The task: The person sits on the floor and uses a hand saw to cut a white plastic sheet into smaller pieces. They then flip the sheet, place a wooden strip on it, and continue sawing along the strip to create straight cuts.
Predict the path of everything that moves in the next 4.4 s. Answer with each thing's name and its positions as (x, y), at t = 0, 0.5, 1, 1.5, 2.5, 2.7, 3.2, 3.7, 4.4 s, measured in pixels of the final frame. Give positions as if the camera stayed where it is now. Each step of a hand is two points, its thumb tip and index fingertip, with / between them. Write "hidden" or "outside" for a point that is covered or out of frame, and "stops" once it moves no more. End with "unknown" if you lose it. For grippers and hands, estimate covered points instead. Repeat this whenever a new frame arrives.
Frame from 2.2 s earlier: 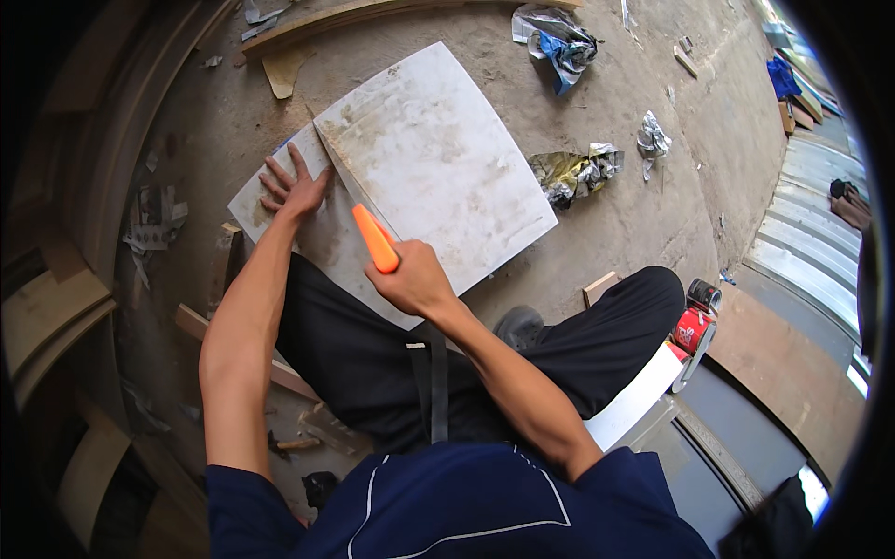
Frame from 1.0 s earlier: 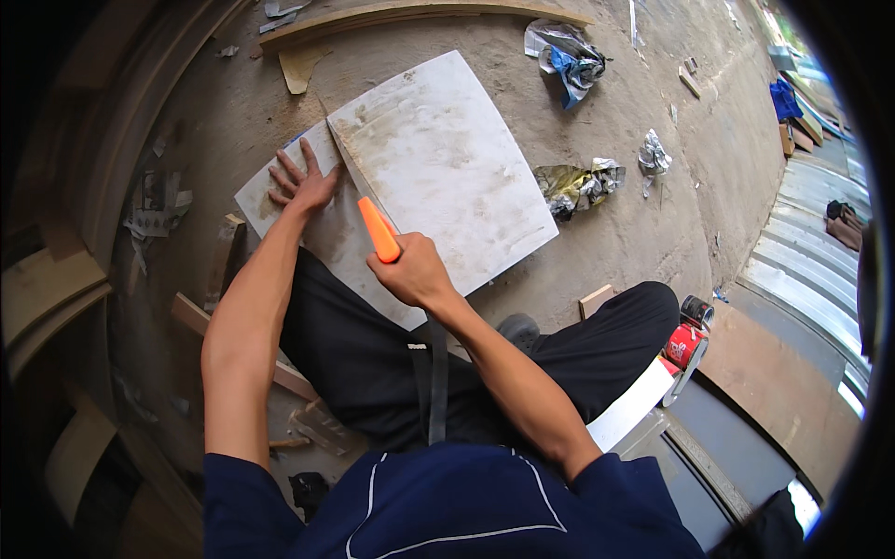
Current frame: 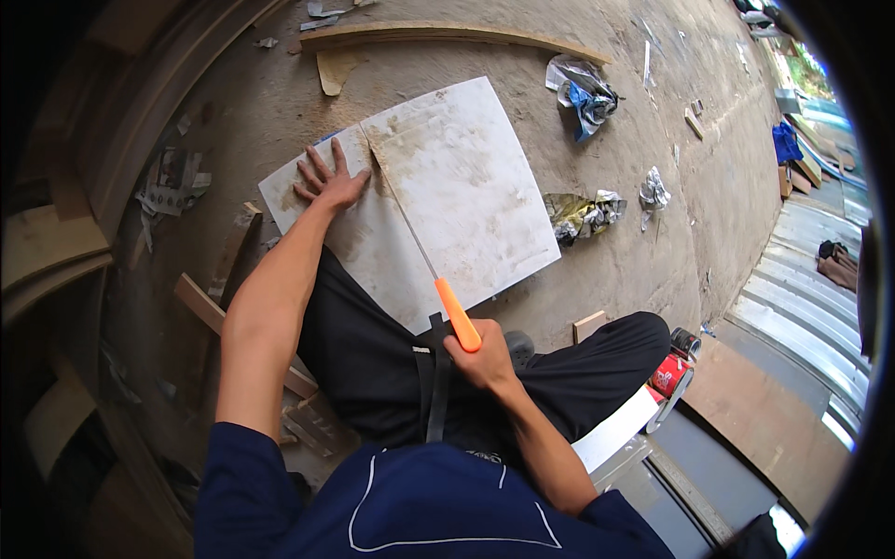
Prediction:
hand saw with orange handle: (434, 271) (428, 257) (408, 212) (411, 223) (441, 286) (419, 227) (436, 271) (449, 291) (438, 268)
right hand: (440, 326)/(457, 336) (439, 317)/(454, 328) (421, 279)/(440, 294) (424, 286)/(444, 300) (448, 337)/(464, 346) (434, 292)/(450, 303) (444, 319)/(457, 331) (457, 343)/(471, 352) (449, 321)/(462, 333)

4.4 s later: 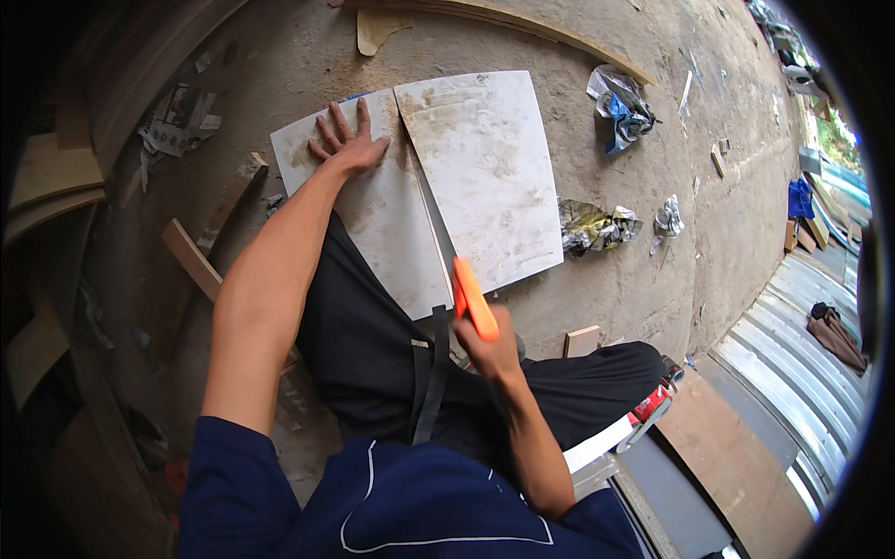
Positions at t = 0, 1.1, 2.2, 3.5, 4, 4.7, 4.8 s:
hand saw with orange handle: (453, 257) (448, 199) (449, 220) (454, 226) (450, 238) (440, 187) (450, 244)
right hand: (456, 316)/(466, 331) (445, 260)/(459, 281) (450, 279)/(462, 297) (460, 278)/(469, 295) (452, 288)/(461, 302) (441, 242)/(452, 259) (449, 287)/(458, 299)

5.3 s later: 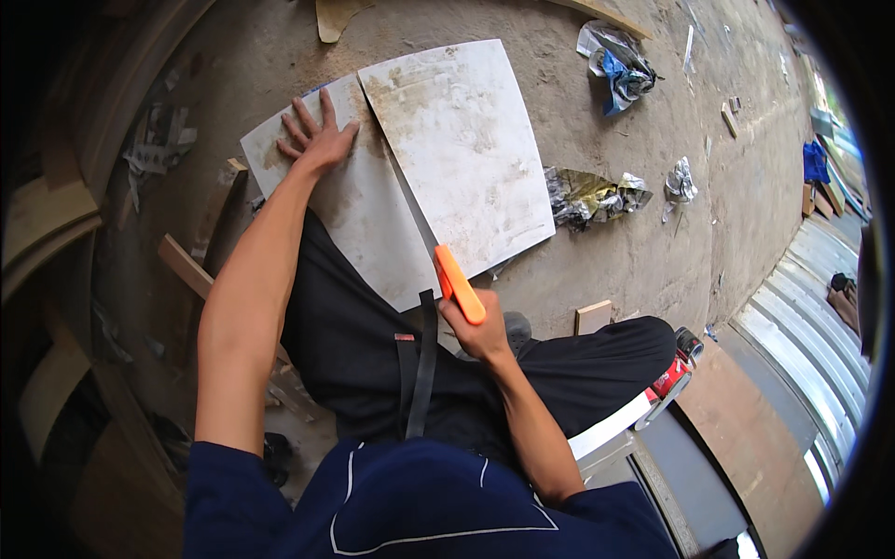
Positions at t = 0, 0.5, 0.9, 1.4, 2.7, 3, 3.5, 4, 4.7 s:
hand saw with orange handle: (436, 247) (425, 205) (428, 217) (423, 191) (407, 197) (453, 259) (457, 269) (465, 256) (590, 212)
smaller white board piece: (348, 196) (349, 194) (350, 193) (352, 191) (342, 190) (352, 194) (356, 194) (344, 189) (325, 181)
right hand: (434, 287)/(447, 295) (429, 261)/(442, 275) (430, 273)/(443, 282) (430, 251)/(443, 264) (415, 258)/(428, 269) (459, 311)/(471, 321) (466, 329)/(475, 340) (477, 324)/(483, 333) (584, 258)/(588, 259)

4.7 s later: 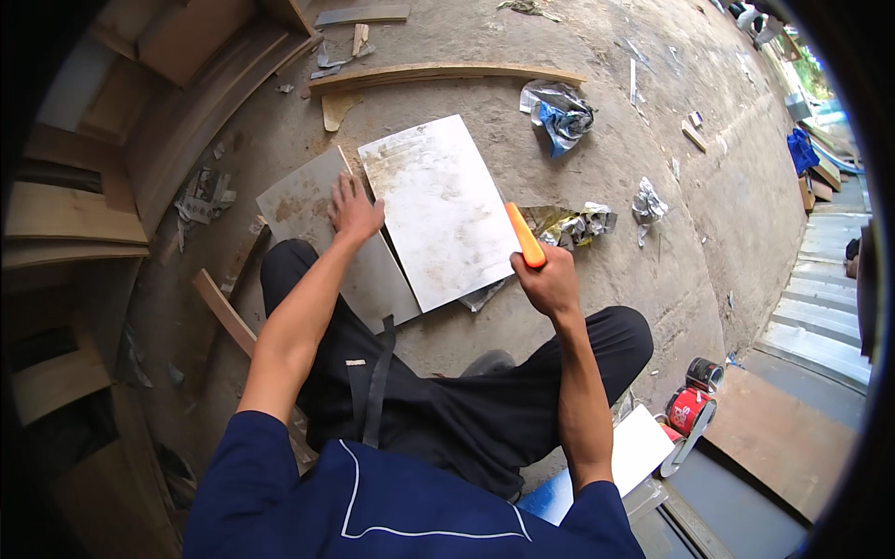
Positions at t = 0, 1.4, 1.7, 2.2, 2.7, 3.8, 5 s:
hand saw with orange handle: (515, 215) (580, 245) (576, 230) (596, 223) (601, 232) (511, 209) (463, 232)
larger white board piece: (441, 210) (453, 207) (458, 206) (479, 196) (443, 178) (314, 305) (263, 335)
left hand: (386, 205)/(361, 178) (435, 189)/(374, 182) (437, 187)/(378, 184) (435, 147)/(412, 150) (464, 107)/(454, 95) (293, 273)/(284, 259) (282, 307)/(266, 286)
right hand: (518, 255)/(528, 259) (590, 280)/(599, 283) (585, 263)/(589, 262) (601, 257)/(606, 259) (596, 265)/(599, 260) (483, 241)/(484, 232) (295, 191)/(330, 160)

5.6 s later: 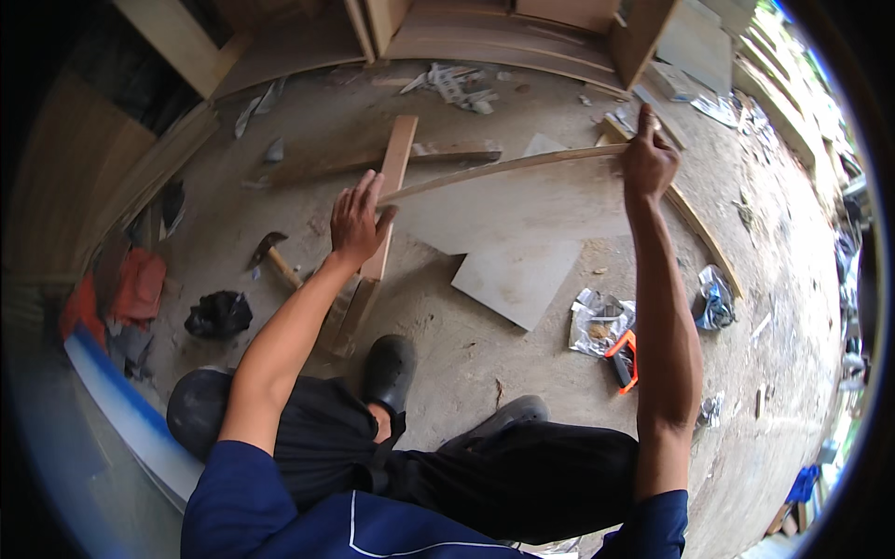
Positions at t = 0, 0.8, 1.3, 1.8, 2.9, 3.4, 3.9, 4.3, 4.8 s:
larger white board piece: (503, 200) (404, 253) (400, 278) (414, 269) (453, 283) (480, 277) (526, 303) (522, 289) (497, 285)
smaller white board piece: (520, 266) (520, 266) (520, 266) (568, 213) (633, 309) (636, 454) (604, 470) (603, 459) (603, 459)
left hand: (393, 208)/(378, 178) (290, 214)/(286, 244) (293, 242)/(295, 272) (304, 240)/(314, 270) (373, 206)/(359, 238) (420, 188)/(401, 216) (465, 215)/(450, 241) (445, 208)/(443, 237) (425, 234)/(407, 240)
right hand: (645, 104)/(626, 135) (503, 149)/(505, 175) (571, 241)/(581, 259) (591, 215)/(604, 212) (650, 307)/(661, 309) (666, 472)/(653, 486) (615, 484)/(622, 498) (626, 349)/(620, 355) (580, 297)/(586, 316)

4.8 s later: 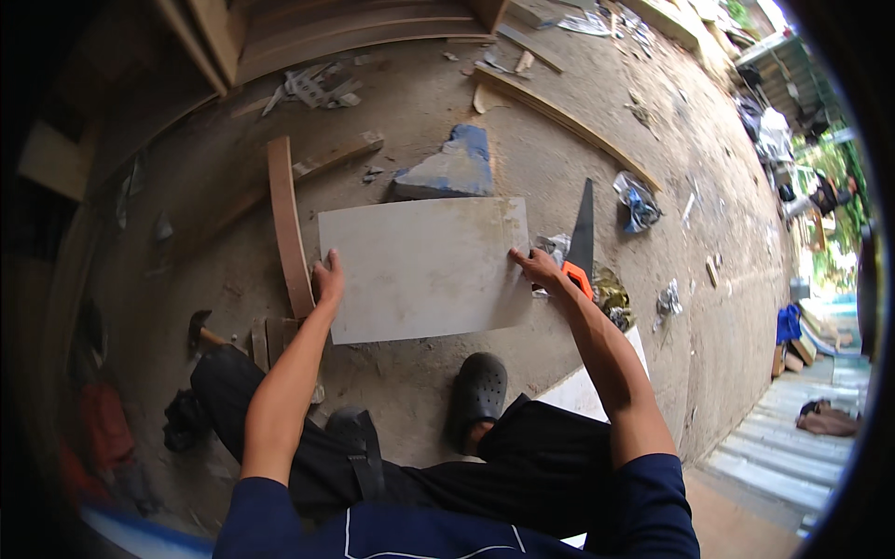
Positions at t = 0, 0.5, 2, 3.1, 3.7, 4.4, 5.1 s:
larger white board piece: (425, 268) (416, 278) (407, 283) (410, 274) (422, 263) (433, 230) (471, 185)
left hand: (337, 249)/(322, 260) (375, 276)/(343, 258) (376, 309)/(349, 286) (361, 296)/(317, 283) (350, 269)/(321, 284) (351, 226)/(337, 231) (415, 176)/(373, 165)
right hand: (509, 249)/(520, 263) (485, 256)/(498, 253) (463, 234)/(476, 207) (485, 273)/(505, 275) (511, 230)/(523, 246) (523, 211)/(525, 228) (545, 186)/(555, 190)

